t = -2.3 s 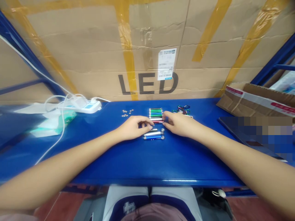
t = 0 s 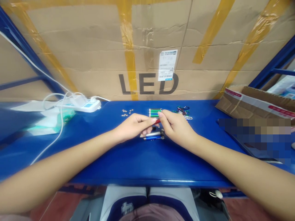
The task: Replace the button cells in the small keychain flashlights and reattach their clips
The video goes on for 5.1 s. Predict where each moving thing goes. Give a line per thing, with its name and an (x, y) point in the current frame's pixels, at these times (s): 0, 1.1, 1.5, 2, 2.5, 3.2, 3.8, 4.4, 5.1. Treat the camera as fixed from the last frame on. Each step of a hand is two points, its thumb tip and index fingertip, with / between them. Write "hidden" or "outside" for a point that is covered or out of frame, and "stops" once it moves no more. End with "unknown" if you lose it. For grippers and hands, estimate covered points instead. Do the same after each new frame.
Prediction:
red keychain flashlight: (156, 122) (131, 107) (125, 108) (123, 109) (145, 120) (151, 128) stops
silver flashlight end cap: hidden (162, 112) (162, 111) (161, 114) (162, 124) (161, 127) stops
left hand: (158, 119)/(153, 132) (133, 103)/(135, 107) (123, 105)/(126, 108) (123, 107)/(127, 108) (148, 120)/(150, 119) (153, 129)/(157, 127) (151, 145)/(158, 128) (155, 139)/(157, 123) (150, 120)/(155, 114)
right hand: (158, 114)/(164, 124) (162, 107)/(166, 119) (162, 107)/(167, 120) (161, 111)/(166, 122) (162, 123)/(164, 129) (165, 124)/(166, 125) (163, 122)/(162, 122) (161, 121)/(162, 121) (159, 110)/(164, 119)

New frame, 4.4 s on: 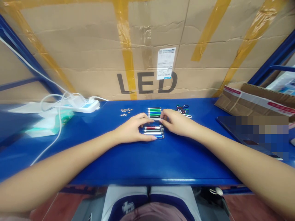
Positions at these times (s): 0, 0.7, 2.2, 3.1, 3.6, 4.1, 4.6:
silver keychain flashlight: (155, 119) (152, 115) (154, 120) (148, 128) (125, 102) (118, 109) (127, 113)
silver flashlight end cap: hidden hidden hidden (157, 121) (166, 107) (164, 109) (162, 111)
left hand: (154, 138)/(157, 122) (149, 120)/(154, 113) (157, 120)/(156, 129) (155, 122)/(155, 132) (127, 96)/(128, 106) (122, 108)/(118, 112) (123, 104)/(124, 110)
right hand: (161, 120)/(162, 120) (158, 109)/(163, 118) (156, 113)/(163, 123) (158, 118)/(162, 125) (166, 102)/(172, 114) (165, 104)/(171, 116) (162, 108)/(169, 118)

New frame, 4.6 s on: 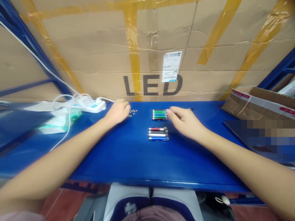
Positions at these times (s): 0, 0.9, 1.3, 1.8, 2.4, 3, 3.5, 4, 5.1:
silver keychain flashlight: (133, 114) (155, 125) (157, 128) stops
black keychain flashlight: (160, 119) (160, 119) (160, 119) (160, 119) (159, 117) (159, 119) (160, 120) (154, 123) (125, 105)
silver flashlight end cap: (167, 113) (166, 124) hidden hidden hidden hidden hidden hidden hidden
silver flashlight end cap: hidden hidden hidden hidden hidden hidden hidden (161, 120) (172, 110)
left hand: (129, 105)/(130, 111) (152, 124)/(158, 124) (157, 127)/(164, 123) (160, 140)/(163, 125) (159, 129)/(159, 115) (156, 120)/(160, 119) (159, 120)/(159, 125) (157, 119)/(159, 127) (125, 103)/(125, 108)
right hand: (167, 111)/(174, 120) (166, 122)/(169, 129) (169, 120)/(168, 117) (167, 120)/(166, 119) (167, 118)/(166, 116) (163, 114)/(168, 122) (163, 114)/(168, 124) (163, 117)/(168, 126) (171, 104)/(175, 116)

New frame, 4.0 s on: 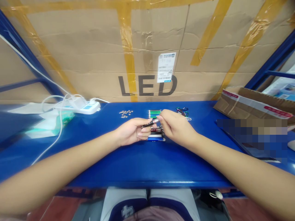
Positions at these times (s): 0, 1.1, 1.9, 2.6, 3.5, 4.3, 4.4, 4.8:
black keychain flashlight: (150, 124) (120, 106) (128, 114) (156, 123) (153, 125) stops
silver flashlight end cap: (157, 120) (167, 111) (165, 114) (163, 120) (162, 123) stops
left hand: (153, 120)/(155, 127) (121, 104)/(120, 109) (130, 107)/(129, 110) (152, 123)/(155, 123) (151, 121)/(154, 121) (152, 117)/(154, 112) (155, 118)/(157, 113) (155, 120)/(158, 112)
right hand: (159, 118)/(163, 126) (166, 105)/(171, 116) (164, 109)/(170, 119) (163, 118)/(165, 125) (163, 118)/(163, 118) (162, 115)/(163, 116) (160, 114)/(161, 116) (159, 112)/(162, 114)

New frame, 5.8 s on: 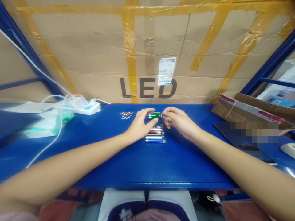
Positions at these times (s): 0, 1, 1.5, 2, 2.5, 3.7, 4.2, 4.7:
green keychain flashlight: (156, 115) (156, 123) (158, 125) (160, 126) (159, 127) hidden (122, 106) (146, 113)
left hand: (157, 119)/(156, 111) (162, 125)/(163, 119) (162, 127)/(161, 127) (161, 129)/(157, 127) (167, 127)/(157, 135) (126, 107)/(123, 113) (124, 106)/(122, 110) (149, 116)/(149, 114)
right hand: (162, 112)/(165, 113) (160, 111)/(171, 124) (160, 113)/(170, 124) (159, 115)/(169, 129) (159, 115)/(168, 129) (161, 120)/(170, 128) (163, 118)/(168, 126) (162, 118)/(166, 124)

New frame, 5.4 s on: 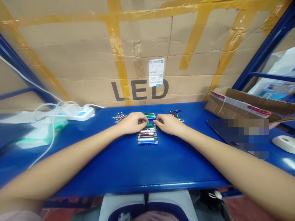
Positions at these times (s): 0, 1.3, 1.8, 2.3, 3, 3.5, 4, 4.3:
left hand: (146, 123)/(148, 124) (147, 121)/(146, 121) (147, 123)/(146, 124) (146, 120)/(145, 121) (147, 121)/(146, 123) (146, 119)/(145, 122) (150, 118)/(151, 116) (152, 122)/(152, 117)
right hand: (155, 121)/(158, 124) (156, 117)/(157, 120) (157, 122)/(157, 124) (159, 125)/(157, 125) (156, 125)/(155, 127) (156, 121)/(155, 120) (152, 114)/(155, 118) (152, 111)/(159, 120)

